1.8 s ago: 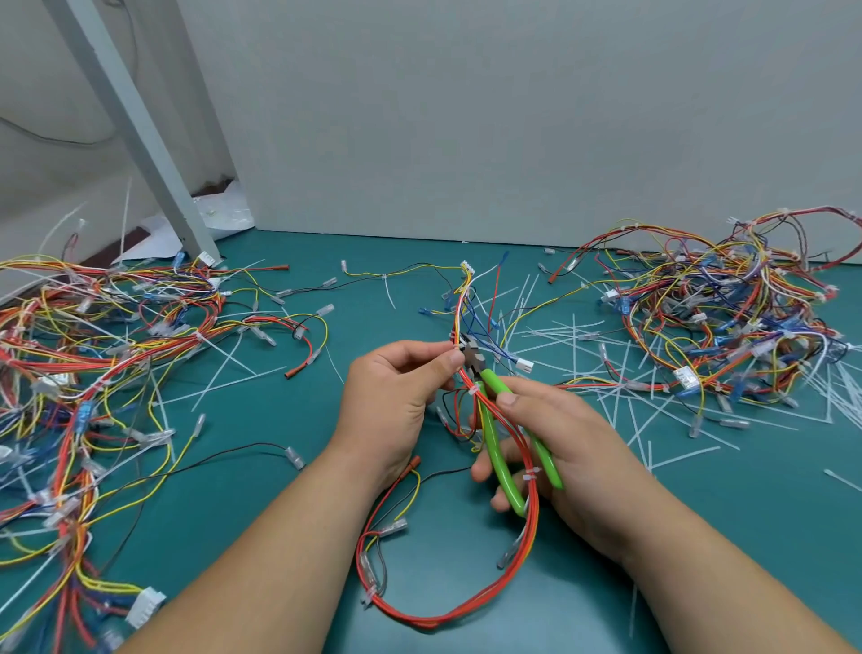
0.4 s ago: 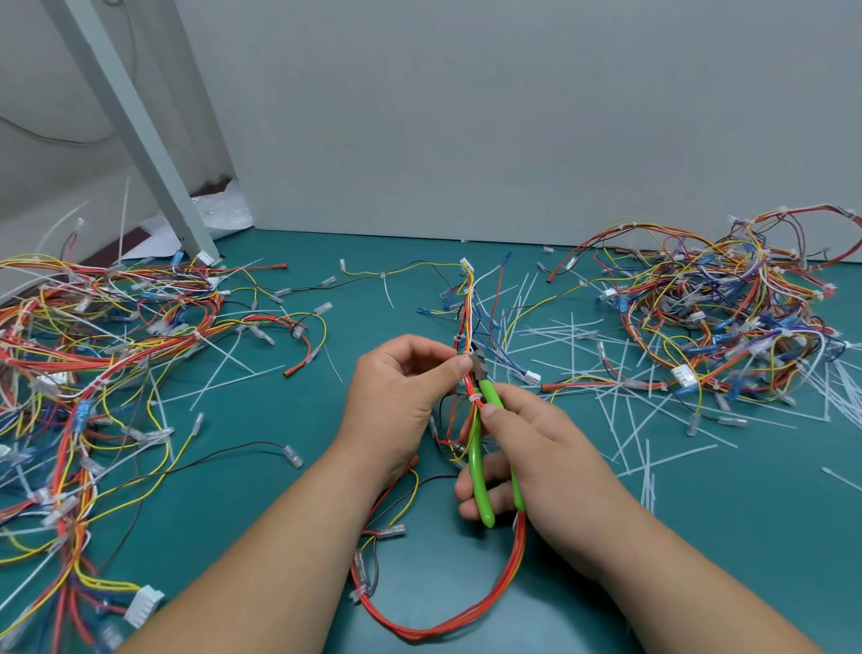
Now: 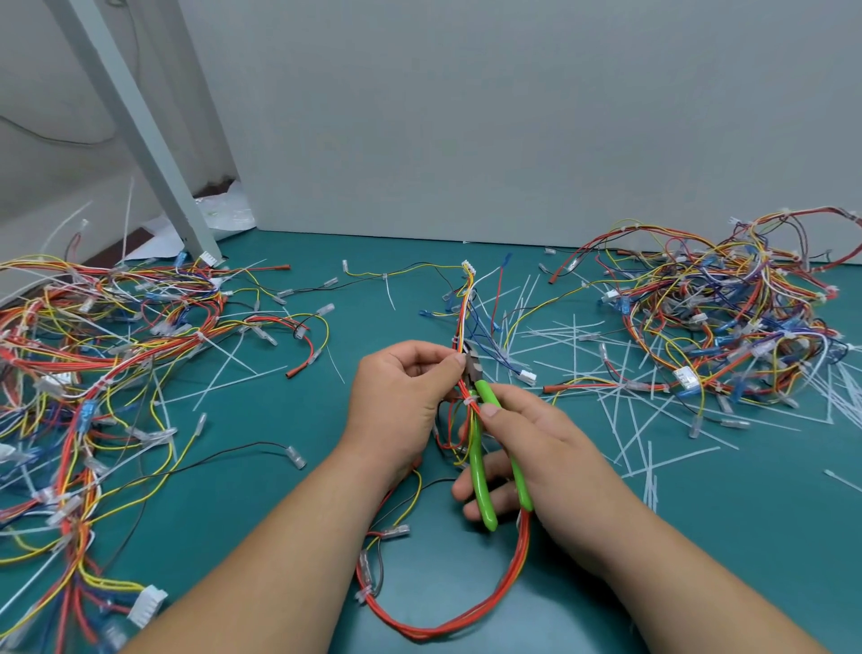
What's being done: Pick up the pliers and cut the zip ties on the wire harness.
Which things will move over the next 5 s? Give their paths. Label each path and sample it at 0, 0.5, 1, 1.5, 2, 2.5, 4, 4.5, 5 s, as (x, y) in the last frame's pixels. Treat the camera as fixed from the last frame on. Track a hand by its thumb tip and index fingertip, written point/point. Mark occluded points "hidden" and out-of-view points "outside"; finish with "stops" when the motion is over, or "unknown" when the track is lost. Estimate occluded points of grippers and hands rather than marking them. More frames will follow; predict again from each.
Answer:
green-handled cutting pliers: (486, 418) (484, 423) (497, 406) (548, 365) (557, 357) (522, 372) (515, 387) stops
red and yellow wire harness: (469, 411) (464, 416) (484, 424) (484, 416) (487, 432) (487, 429) (494, 424) stops
left hand: (461, 359)/(460, 363) (459, 355)/(460, 359) (449, 347)/(447, 351) (437, 351)/(448, 354) (444, 357)/(443, 345) (445, 350)/(456, 330) (441, 354)/(458, 341) stops
right hand: (470, 406)/(451, 406) (468, 409)/(452, 411) (497, 395)/(474, 392) (546, 365)/(502, 344) (559, 359)/(523, 334) (504, 411)/(504, 326) (498, 407)/(501, 355) (489, 409)/(493, 368) (488, 408)/(488, 374)

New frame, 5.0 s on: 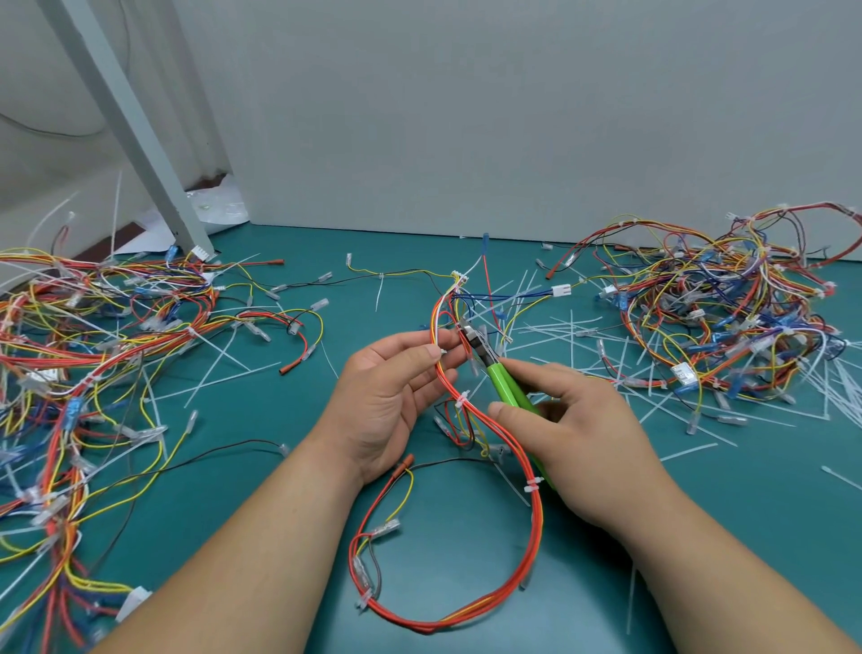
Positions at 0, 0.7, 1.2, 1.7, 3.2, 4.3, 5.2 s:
green-handled cutting pliers: (506, 387) (541, 371) (571, 359) (552, 358) (515, 403) (516, 406) (580, 361)
red and yellow wire harness: (490, 423) (482, 427) (456, 444) (445, 467) (456, 475) (459, 483) (453, 456)
left hand: (441, 350)/(458, 337) (433, 354)/(441, 334) (413, 380)/(443, 324) (428, 324)/(445, 336) (456, 360)/(455, 330) (463, 367)/(463, 340) (433, 343)/(433, 317)
right hand: (485, 405)/(485, 370) (526, 380)/(520, 352) (567, 349)/(525, 346) (556, 357)/(500, 341) (513, 371)/(465, 395) (505, 378)/(467, 393) (592, 332)/(526, 329)

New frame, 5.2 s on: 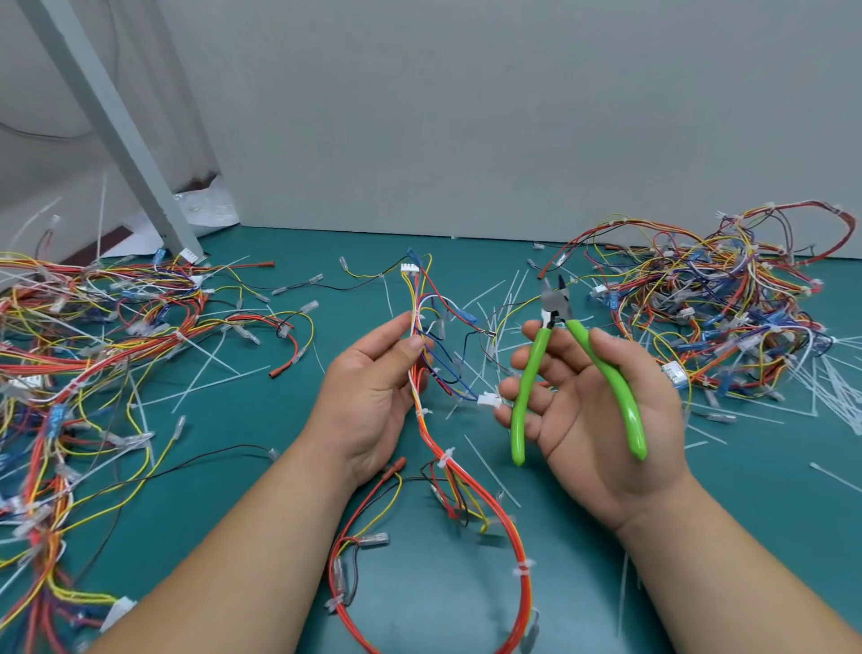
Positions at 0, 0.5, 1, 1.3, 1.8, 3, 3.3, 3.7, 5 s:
green-handled cutting pliers: (568, 361) (538, 381) (548, 370) (552, 365) (554, 364) (550, 372) (585, 357) (631, 339) (493, 385)
red and yellow wire harness: (444, 458) (472, 482) (482, 490) (488, 475) (492, 461) (505, 449) (528, 431) (546, 440) (522, 502)
left hand: (423, 345)/(423, 318) (471, 365)/(475, 337) (483, 380)/(494, 347) (485, 372)/(491, 343) (408, 266)/(428, 316) (420, 203)/(438, 211) (374, 234)/(393, 216) (410, 306)/(431, 315) (445, 315)/(448, 311)
right hand: (580, 332)/(515, 330) (532, 361)/(490, 348) (545, 358)/(487, 337) (558, 356)/(504, 331) (559, 364)/(497, 332) (537, 380)/(502, 329) (569, 352)/(547, 307) (630, 332)/(619, 273) (490, 357)/(455, 389)

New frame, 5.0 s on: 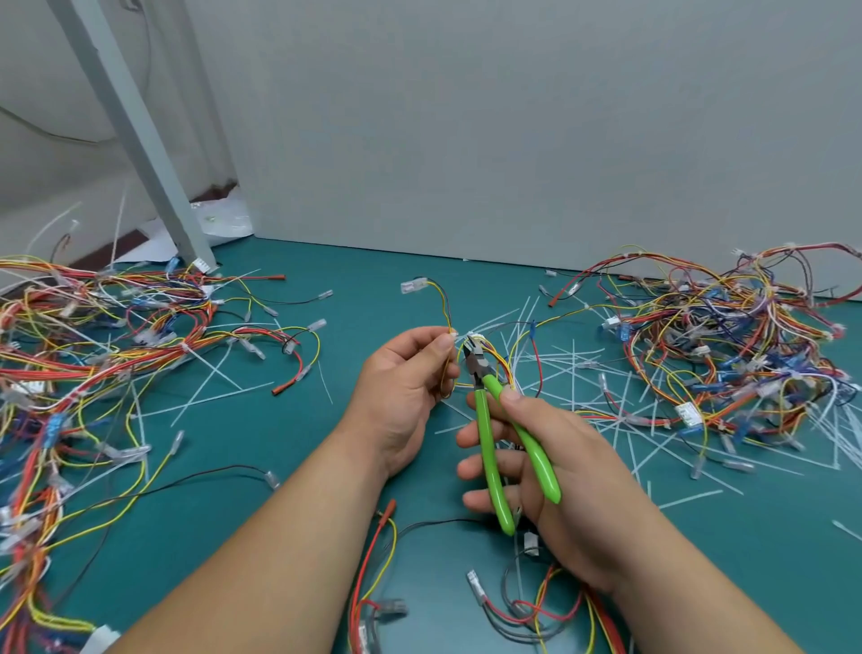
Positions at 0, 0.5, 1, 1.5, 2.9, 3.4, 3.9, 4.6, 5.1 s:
green-handled cutting pliers: (501, 421) (500, 423) (497, 424) (496, 425) (591, 383) (576, 393) (609, 376) (569, 395) (587, 396)
red and yellow wire harness: (525, 546) (527, 552) (529, 553) (531, 554) (553, 498) (554, 506) (543, 491) (440, 270) (456, 255)
left hand: (454, 343)/(458, 339) (457, 344)/(463, 337) (462, 346)/(459, 344) (462, 349)/(465, 348) (436, 345)/(413, 325) (497, 357)/(463, 409) (501, 356)/(492, 336) (363, 122)/(360, 81) (356, 152)/(376, 138)
right hand: (500, 393)/(462, 422) (494, 397)/(462, 414) (483, 407)/(459, 405) (476, 414)/(456, 408) (591, 364)/(552, 350) (578, 361)/(528, 369) (642, 352)/(550, 346) (590, 377)/(501, 377) (620, 360)/(514, 350)

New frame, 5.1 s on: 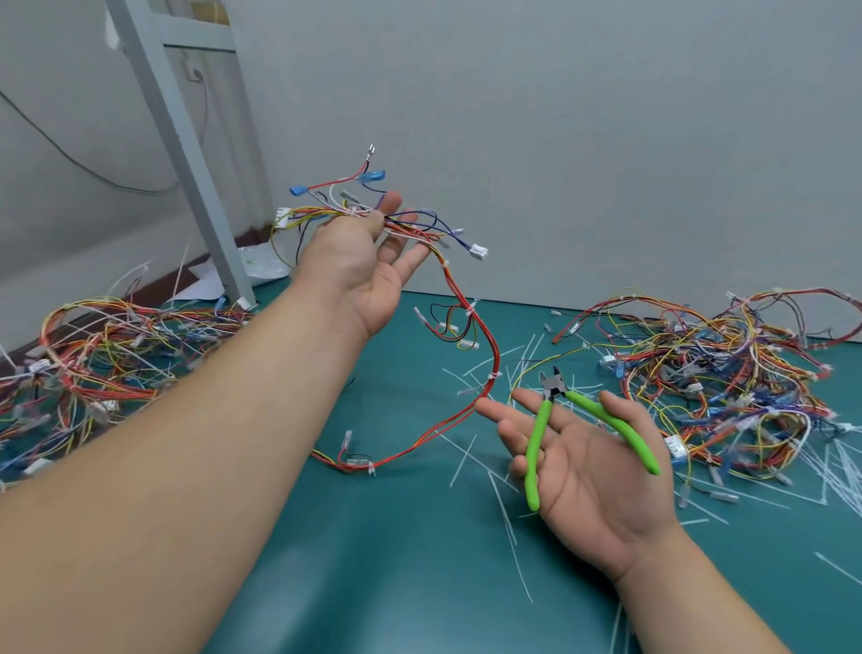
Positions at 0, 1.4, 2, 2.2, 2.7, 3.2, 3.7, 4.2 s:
green-handled cutting pliers: (570, 423) (576, 425) (577, 422) (572, 424) (574, 426) (563, 430) (543, 446) (498, 486)
red and yellow wire harness: (461, 299) (446, 453) (433, 433) (436, 419) (440, 421) (446, 435) (448, 449) (438, 471)
left hand: (378, 218)/(395, 206) (379, 415)/(384, 397) (383, 347)/(395, 342) (400, 319)/(410, 323) (409, 346)/(426, 317) (404, 365)/(412, 343) (371, 401)/(370, 378) (442, 371)/(451, 417)
right hand: (591, 392)/(510, 383) (592, 420)/(506, 379) (587, 423)/(516, 375) (578, 418)/(523, 378) (578, 424)/(528, 372) (551, 453)/(518, 375) (530, 482)/(494, 394) (499, 523)/(440, 452)

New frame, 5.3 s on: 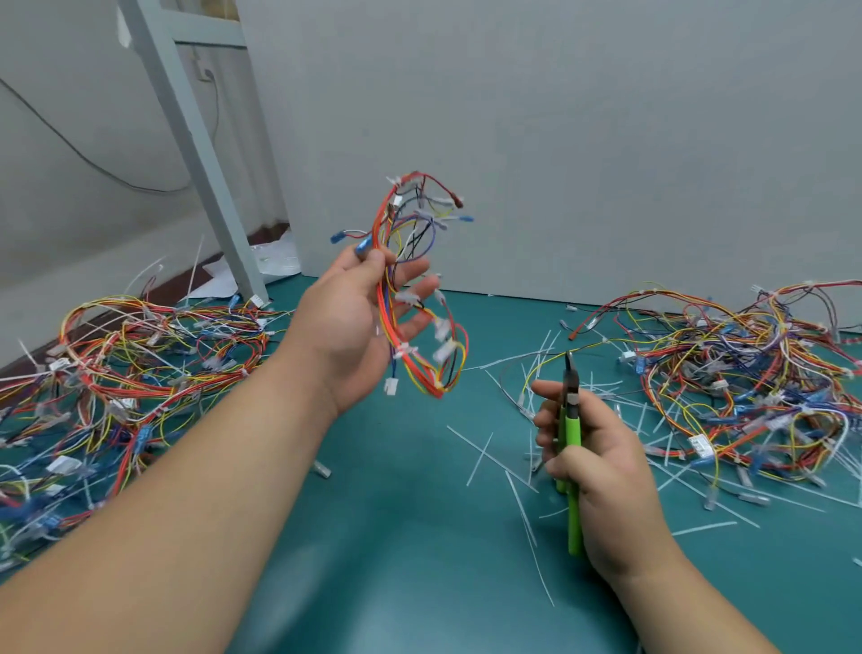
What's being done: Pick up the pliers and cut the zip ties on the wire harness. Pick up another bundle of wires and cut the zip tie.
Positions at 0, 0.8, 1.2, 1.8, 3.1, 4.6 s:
green-handled cutting pliers: (571, 442) (576, 436) (555, 437) (555, 427) (538, 429) (558, 423)
red and yellow wire harness: (404, 290) (452, 300) (479, 319) (783, 279) (616, 351) (616, 351)
red and yellow wire harness: hidden hidden hidden hidden (208, 341) (425, 412)
left hand: (380, 254)/(393, 259) (431, 254)/(420, 269) (470, 273)/(478, 274) (763, 203)/(689, 233) (260, 329)/(273, 315) (428, 341)/(442, 359)
right hand: (552, 473)/(524, 397) (556, 463)/(531, 397) (527, 453)/(518, 390) (530, 440)/(519, 401) (507, 455)/(511, 408) (545, 427)/(523, 402)

